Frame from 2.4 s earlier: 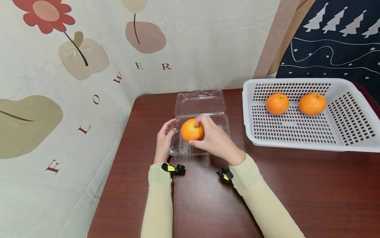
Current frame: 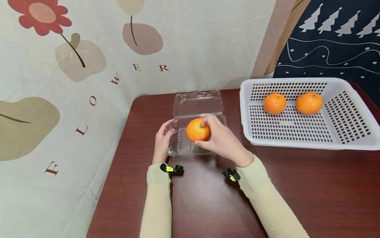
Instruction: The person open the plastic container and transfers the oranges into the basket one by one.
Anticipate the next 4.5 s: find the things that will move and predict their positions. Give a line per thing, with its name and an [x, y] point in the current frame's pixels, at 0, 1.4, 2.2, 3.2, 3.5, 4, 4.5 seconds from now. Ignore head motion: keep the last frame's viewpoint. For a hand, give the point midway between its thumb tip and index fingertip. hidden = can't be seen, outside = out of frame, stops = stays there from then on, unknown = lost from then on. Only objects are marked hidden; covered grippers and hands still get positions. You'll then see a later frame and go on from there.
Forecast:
large orange: [198, 130] [205, 125] [212, 121] [219, 117] stops
right hand: [194, 135] [202, 130] [208, 126] [215, 123] stops

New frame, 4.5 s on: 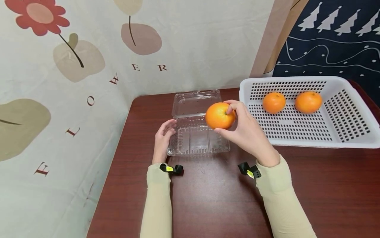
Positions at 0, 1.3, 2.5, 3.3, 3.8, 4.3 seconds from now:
large orange: [220, 116] [229, 115] [240, 116] [248, 114] [258, 113] [263, 112]
right hand: [218, 123] [226, 122] [237, 121] [246, 119] [256, 118] [261, 117]

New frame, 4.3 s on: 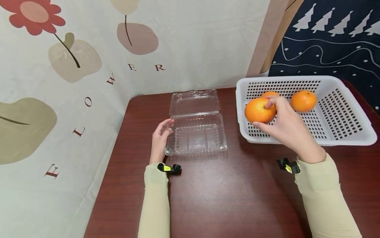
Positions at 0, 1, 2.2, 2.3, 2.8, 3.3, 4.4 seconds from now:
large orange: [260, 111] [274, 108] [283, 109] [283, 109] [288, 108] [292, 106] [291, 111]
right hand: [258, 117] [273, 113] [279, 114] [280, 114] [284, 111] [287, 108] [288, 113]

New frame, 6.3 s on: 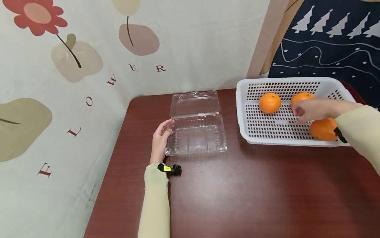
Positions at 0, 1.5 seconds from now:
right hand: [290, 120] [283, 108]

